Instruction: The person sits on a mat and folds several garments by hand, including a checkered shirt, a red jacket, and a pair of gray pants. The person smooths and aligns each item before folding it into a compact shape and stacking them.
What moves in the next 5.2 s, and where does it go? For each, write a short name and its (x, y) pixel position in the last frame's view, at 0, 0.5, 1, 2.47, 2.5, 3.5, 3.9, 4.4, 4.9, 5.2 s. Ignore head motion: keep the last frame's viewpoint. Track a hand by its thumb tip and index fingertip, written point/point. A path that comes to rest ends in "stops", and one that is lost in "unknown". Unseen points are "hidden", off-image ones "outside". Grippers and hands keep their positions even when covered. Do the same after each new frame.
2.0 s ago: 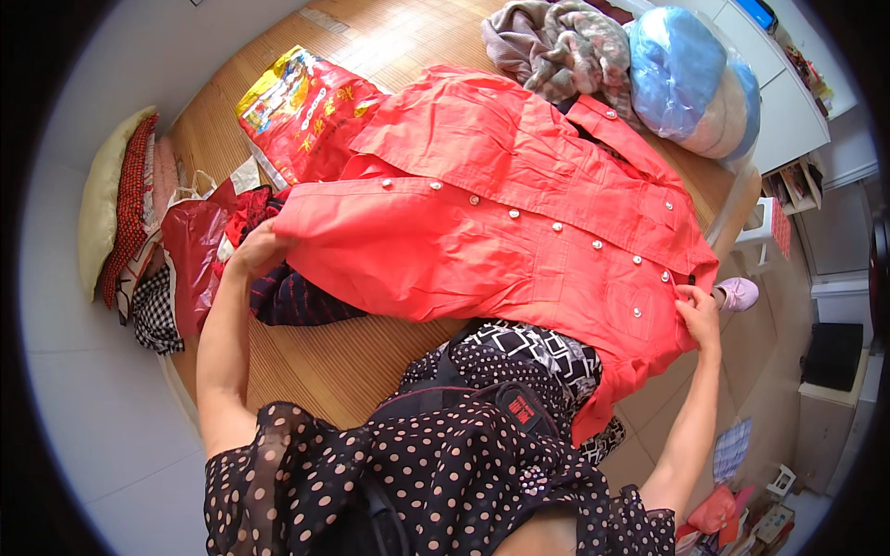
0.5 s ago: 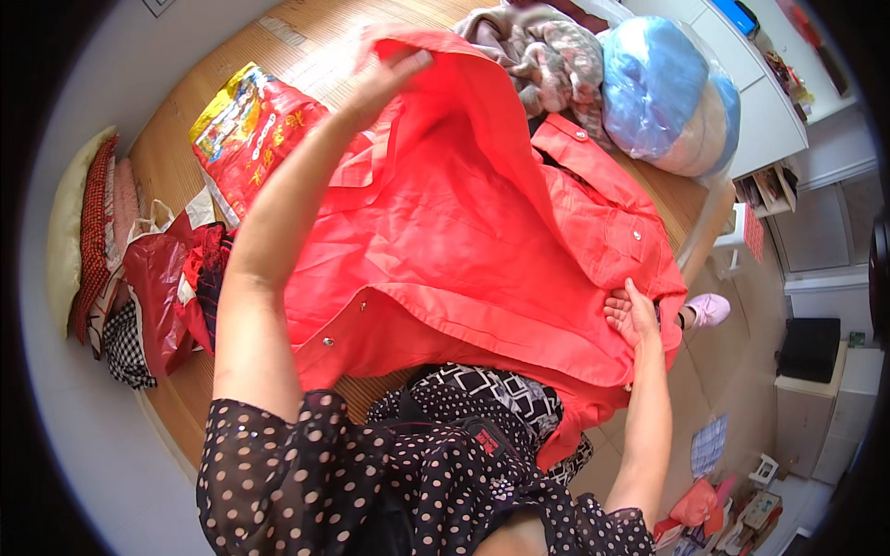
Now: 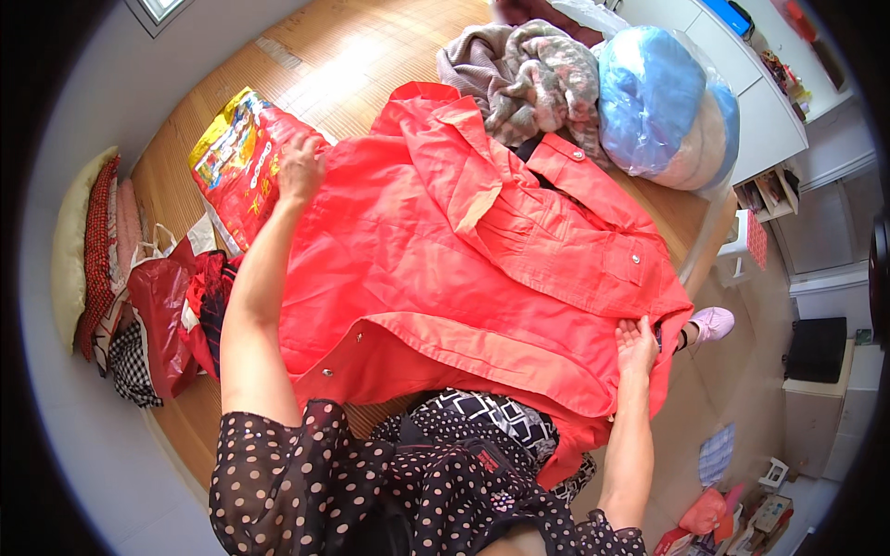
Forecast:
coral red buttoned jacket: (480, 264) (492, 282) (494, 274) (503, 296) (510, 300) (505, 300) (497, 270) (509, 267) (513, 276) (535, 287)
left hand: (322, 159)/(314, 144) (456, 177)/(448, 164) (489, 156)/(452, 135) (309, 291)/(296, 263) (315, 298)/(303, 268) (283, 333)/(288, 319) (289, 117)/(286, 112) (364, 122)/(355, 109) (399, 202)/(390, 171) (505, 338)/(534, 317)
right hand: (643, 312)/(634, 315) (637, 307)/(633, 317) (634, 309)/(633, 309) (643, 315)/(642, 310) (647, 319)/(645, 313) (644, 330)/(645, 327) (678, 316)/(678, 316) (665, 319)/(666, 322) (662, 411)/(664, 404) (580, 449)/(573, 431)

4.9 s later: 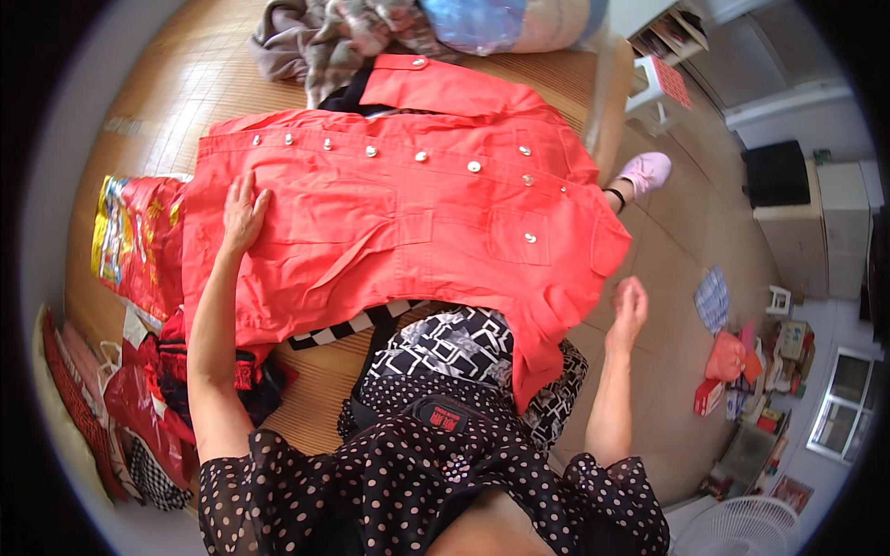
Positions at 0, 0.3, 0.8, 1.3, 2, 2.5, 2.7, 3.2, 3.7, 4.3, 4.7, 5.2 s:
coral red buttoned jacket: (410, 208) (432, 210) (466, 229) (442, 207) (439, 209) (448, 205) (442, 205) (418, 203) (433, 203) (442, 209) (402, 215) (362, 215)
left hand: (269, 193)/(249, 169) (410, 278)/(426, 244) (517, 346)/(549, 291) (506, 266)/(495, 243) (474, 250)/(474, 230) (483, 181)/(499, 189) (490, 201)/(502, 196) (383, 96)/(360, 83) (387, 54)/(385, 52) (525, 274)/(533, 240) (513, 271)/(522, 238) (265, 324)/(247, 307)
right hand: (627, 287)/(628, 278) (551, 357)/(540, 339) (600, 419)/(598, 376) (589, 267)/(587, 249) (570, 310)/(574, 307) (565, 324)/(573, 321) (559, 316)/(565, 313) (578, 253)/(587, 226) (538, 243)/(547, 223) (615, 288)/(616, 283) (603, 287)/(604, 281) (623, 267)/(618, 262)

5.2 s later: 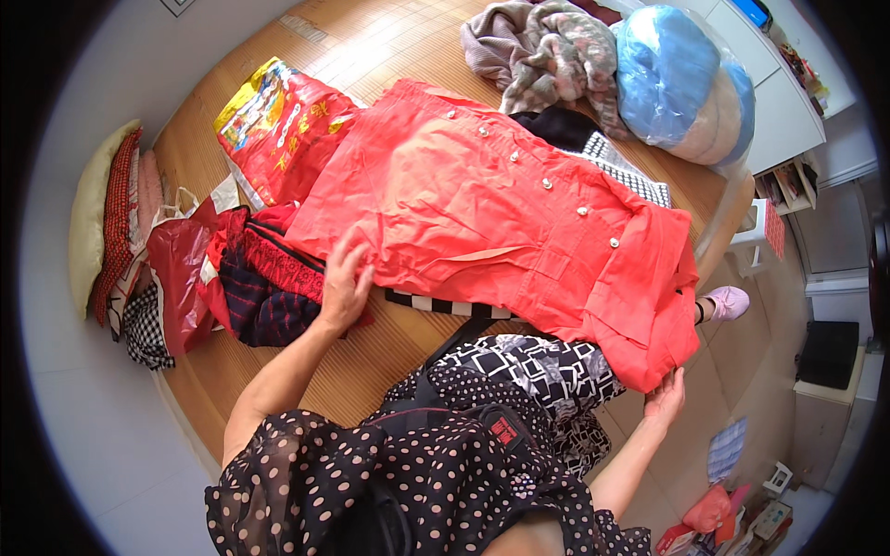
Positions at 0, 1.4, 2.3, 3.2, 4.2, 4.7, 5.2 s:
coral red buttoned jacket: (508, 222) (561, 244) (566, 248) (565, 250) (572, 257) (582, 261) (577, 250)
left hand: (369, 264)/(363, 240) (495, 239)/(488, 235) (523, 272)/(521, 263) (509, 176)/(504, 173) (533, 233)/(537, 202) (569, 258)/(575, 229) (572, 238)/(576, 208)
right hand: (682, 370)/(677, 365) (663, 370)/(662, 365) (664, 363)/(660, 358) (661, 365)/(657, 358) (665, 355)/(661, 349) (666, 357)/(663, 351) (674, 293)/(681, 270)

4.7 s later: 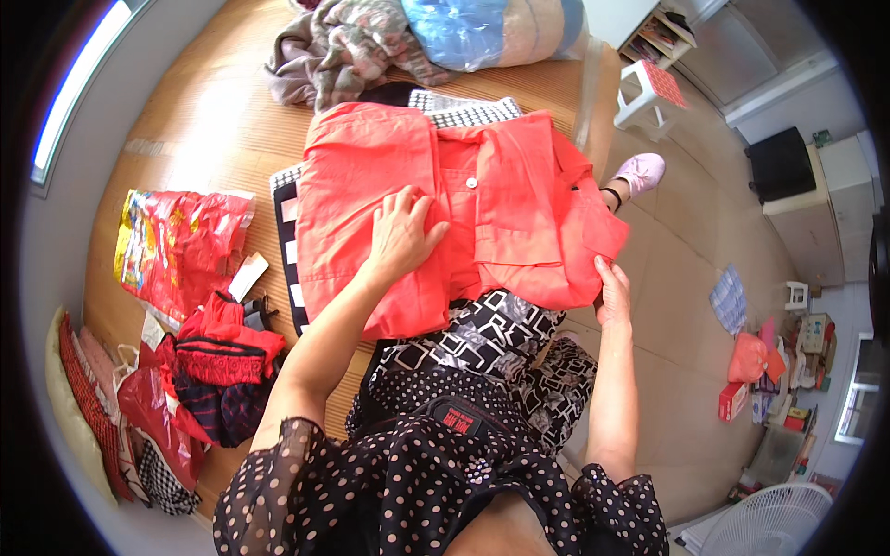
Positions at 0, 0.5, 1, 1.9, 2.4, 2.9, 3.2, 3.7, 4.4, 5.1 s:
coral red buttoned jacket: (456, 215) (432, 212) (368, 211) (395, 208) (386, 208) (396, 207) (396, 209) (299, 228) (381, 190) (395, 186)
left hand: (438, 221)/(429, 191) (425, 203)/(421, 172) (301, 222)/(307, 208) (328, 264)/(323, 243) (339, 255)/(333, 250) (349, 235)/(355, 227) (350, 229)/(363, 223) (213, 224)/(225, 193) (392, 217)/(406, 210) (317, 303)/(302, 284)
right hand: (598, 257)/(593, 252) (547, 197)/(544, 170) (369, 293)/(363, 274) (478, 179)/(478, 155) (408, 207)/(413, 166) (411, 216)/(417, 178) (402, 235)/(408, 197) (507, 253)/(510, 239) (432, 277)/(408, 265) (459, 219)/(448, 217)

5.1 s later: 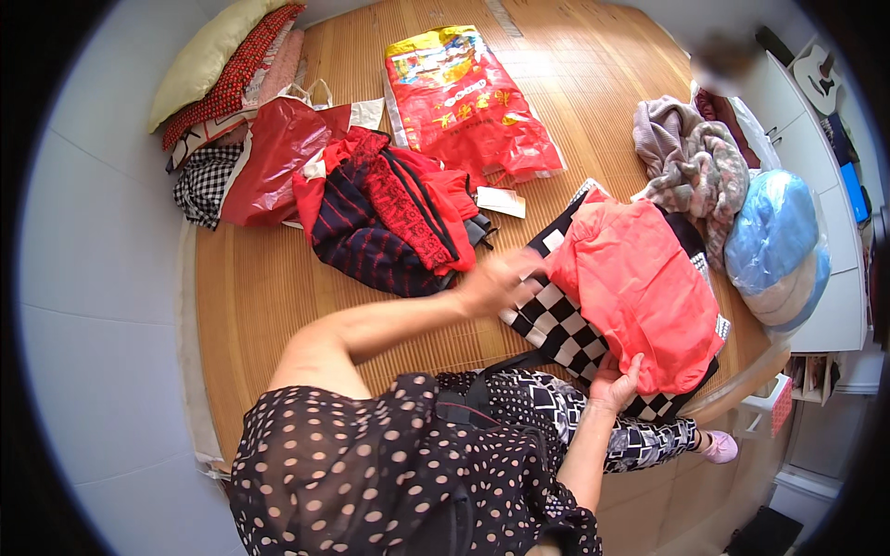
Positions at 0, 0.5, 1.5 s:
bundle of red and navy striped clothes: (389, 215) (383, 215) (389, 280)
left hand: (537, 290)/(545, 268) (451, 275)/(459, 229) (443, 193)/(429, 174)

